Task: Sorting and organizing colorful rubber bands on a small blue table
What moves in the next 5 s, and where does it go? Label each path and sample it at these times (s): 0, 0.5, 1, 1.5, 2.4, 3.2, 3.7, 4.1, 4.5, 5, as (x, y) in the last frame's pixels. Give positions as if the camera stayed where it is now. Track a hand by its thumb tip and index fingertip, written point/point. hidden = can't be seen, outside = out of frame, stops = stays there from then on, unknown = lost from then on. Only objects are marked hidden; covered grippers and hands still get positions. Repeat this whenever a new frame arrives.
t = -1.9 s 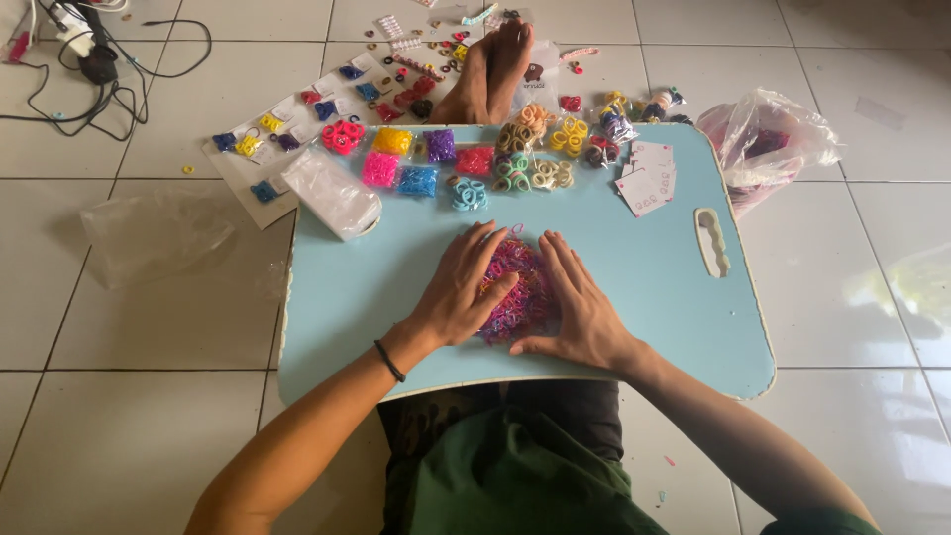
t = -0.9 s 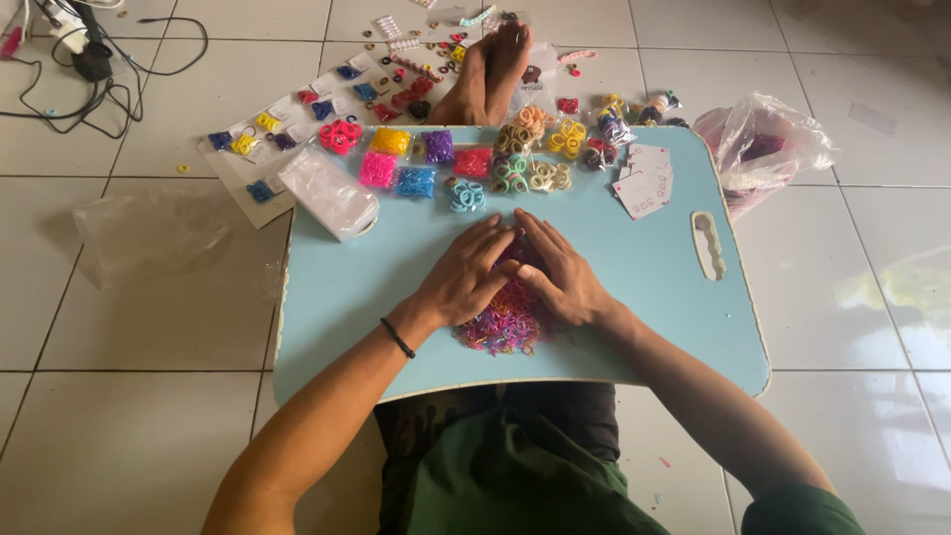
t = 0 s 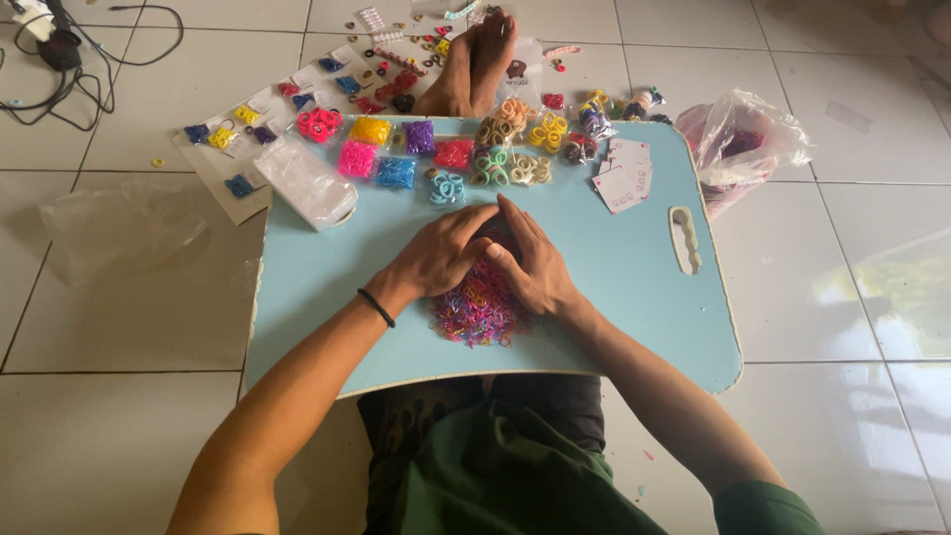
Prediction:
left hand: (489, 240)/(505, 203) (488, 245)/(501, 211) (474, 232)/(499, 211) (462, 232)/(498, 219) (468, 221)/(497, 212) (457, 213)/(492, 209) (475, 223)/(488, 212) (481, 226)/(491, 218) (483, 231)/(492, 223) (486, 255)/(499, 242)
right hand: (489, 248)/(499, 197) (498, 255)/(499, 201) (515, 243)/(505, 199) (526, 241)/(505, 218) (522, 231)/(502, 217) (520, 236)/(511, 214) (519, 255)/(517, 239) (499, 291)/(497, 267) (505, 283)/(504, 256) (510, 279)/(505, 260)

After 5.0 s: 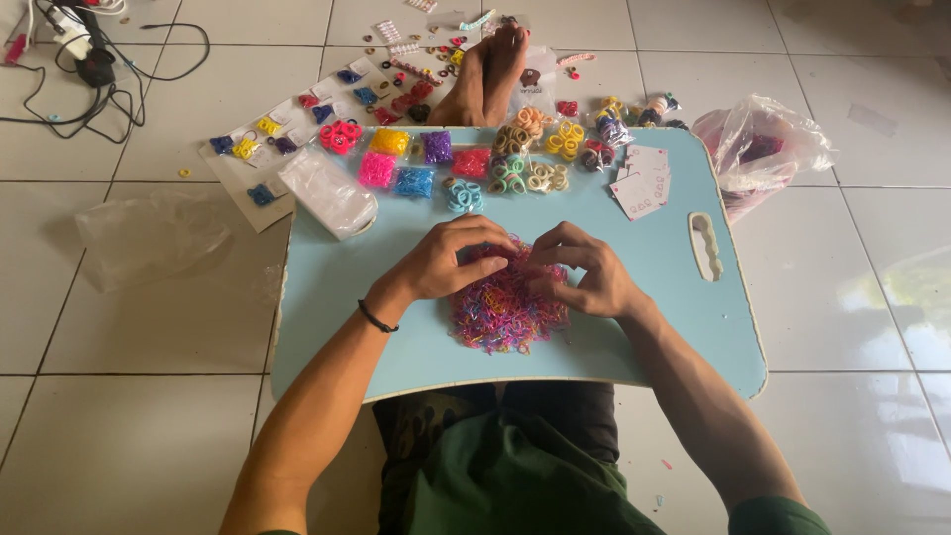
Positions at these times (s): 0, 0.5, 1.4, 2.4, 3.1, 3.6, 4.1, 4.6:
left hand: (505, 262)/(517, 250) (501, 258)/(515, 246) (504, 264)/(517, 247) (499, 250)/(509, 231) (482, 234)/(499, 225) stops
right hand: (528, 286)/(524, 268) (506, 298)/(507, 289) (535, 267)/(532, 261) (578, 228)/(575, 218) (535, 264)/(528, 252) (538, 259)/(532, 253) (540, 256)/(536, 251) (579, 216)/(580, 212)

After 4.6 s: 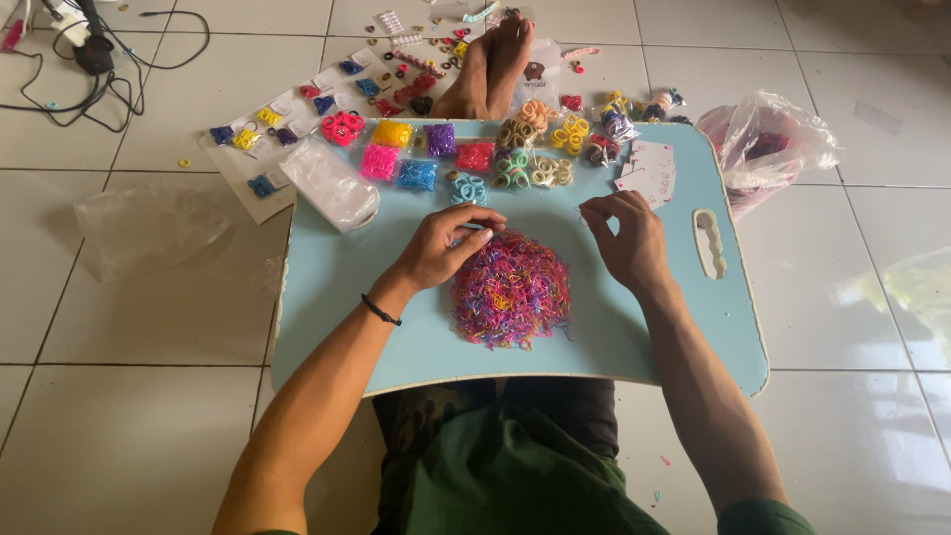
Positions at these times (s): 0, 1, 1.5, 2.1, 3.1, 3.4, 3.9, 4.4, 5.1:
left hand: (488, 232)/(503, 219) (491, 230)/(501, 224) (496, 235)/(501, 233) (512, 244)/(515, 240) (498, 231)/(501, 228) (495, 228)/(499, 228) (496, 229)/(500, 228) (498, 241)/(507, 237) (493, 232)/(505, 232)
right hand: (583, 211)/(584, 207) (543, 243)/(543, 235) (543, 243)/(542, 236) (526, 258)/(529, 252) (602, 208)/(602, 208) (605, 211)/(606, 209) (540, 269)/(539, 253) (519, 276)/(518, 260) (522, 261)/(518, 256)

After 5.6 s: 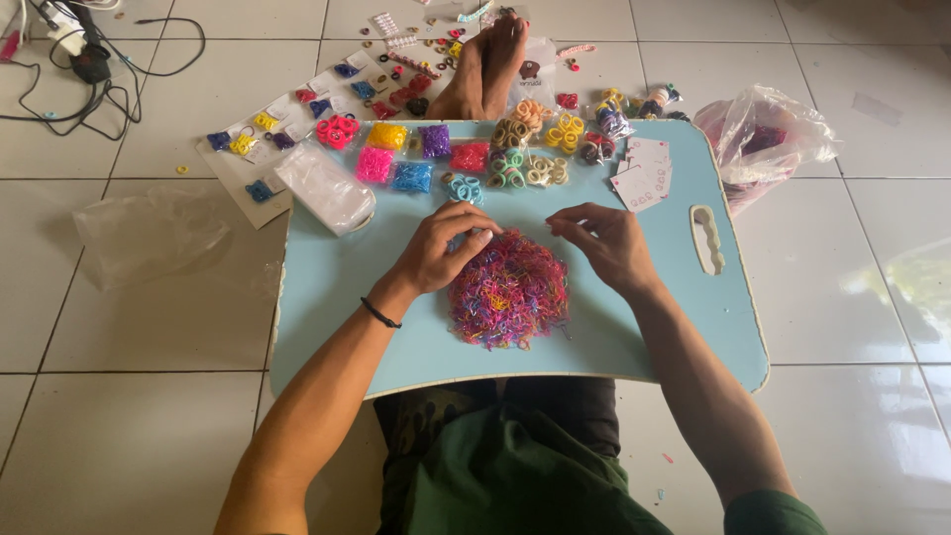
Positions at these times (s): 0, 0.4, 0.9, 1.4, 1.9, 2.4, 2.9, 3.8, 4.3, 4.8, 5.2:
left hand: (488, 232)/(501, 231) (490, 233)/(500, 231) (489, 233)/(501, 231) (490, 232)/(501, 232) (489, 233)/(501, 233) (490, 232)/(502, 232) (488, 233)/(501, 232) (487, 232)/(500, 231) (485, 227)/(499, 227) (478, 220)/(493, 227) (472, 213)/(483, 225)
right hand: (553, 225)/(551, 222) (589, 221)/(586, 217) (600, 218)/(595, 209) (598, 230)/(598, 225) (595, 232)/(599, 226) (603, 220)/(607, 215) (585, 240)/(586, 229) (606, 213)/(598, 207) (566, 231)/(562, 225) (523, 266)/(521, 246) (573, 205)/(571, 192)

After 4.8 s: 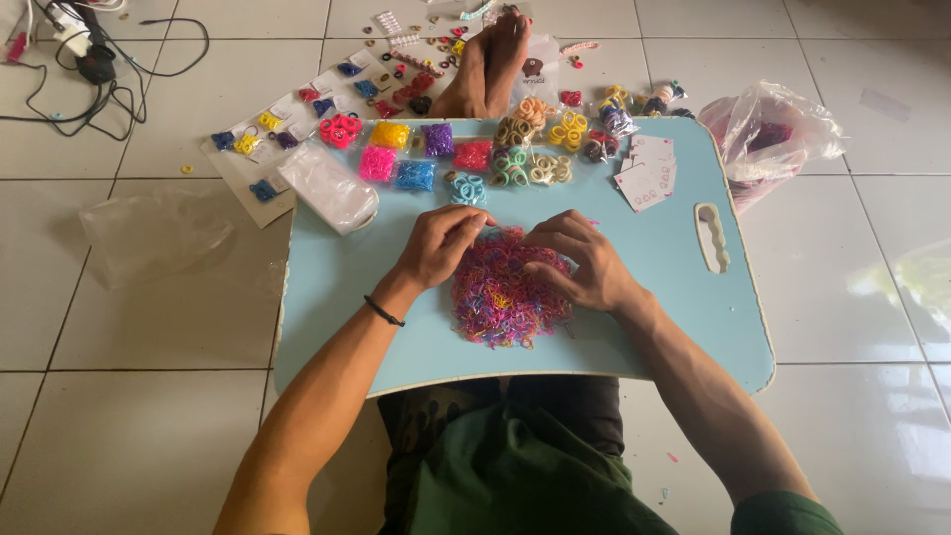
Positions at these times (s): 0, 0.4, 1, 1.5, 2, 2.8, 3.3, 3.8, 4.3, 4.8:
packet of light blue hair ties: (468, 189) (468, 189) (468, 189) (468, 189) (468, 189) (468, 189) (468, 189) (468, 189) (467, 188) (472, 155)
packet of mint green hair ties: (511, 166) (511, 166) (511, 166) (511, 166) (514, 167) (510, 146) (519, 143) (516, 153) stops
left hand: (480, 218)/(495, 225) (473, 211)/(484, 223) (460, 202)/(457, 185) (466, 205)/(466, 180) (517, 188)/(531, 116) (515, 178)/(527, 122) (512, 133)/(533, 29) (473, 163)/(468, 153) (458, 207)/(457, 171) (466, 169)/(478, 124)
right hand: (525, 265)/(523, 244) (575, 203)/(573, 190) (671, 140)/(657, 168) (665, 142)/(652, 168) (664, 142)/(652, 166) (655, 144)/(648, 165) stops

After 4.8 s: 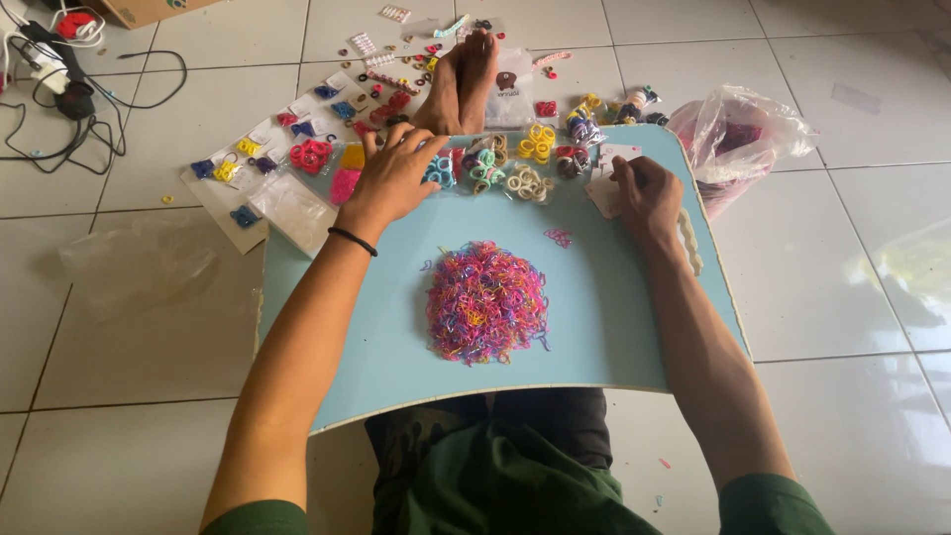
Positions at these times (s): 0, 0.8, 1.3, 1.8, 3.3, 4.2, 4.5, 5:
packet of cream hair ties: (526, 184) (526, 184) (526, 184) (526, 184) (534, 173) (535, 158) (537, 155) hidden
left hand: (437, 187)/(445, 142) (438, 205)/(435, 144) (423, 181)/(424, 145) (447, 178)/(438, 121) (523, 180)/(523, 153) (532, 173)/(558, 107) (546, 179)/(561, 92) (579, 181)/(586, 171)

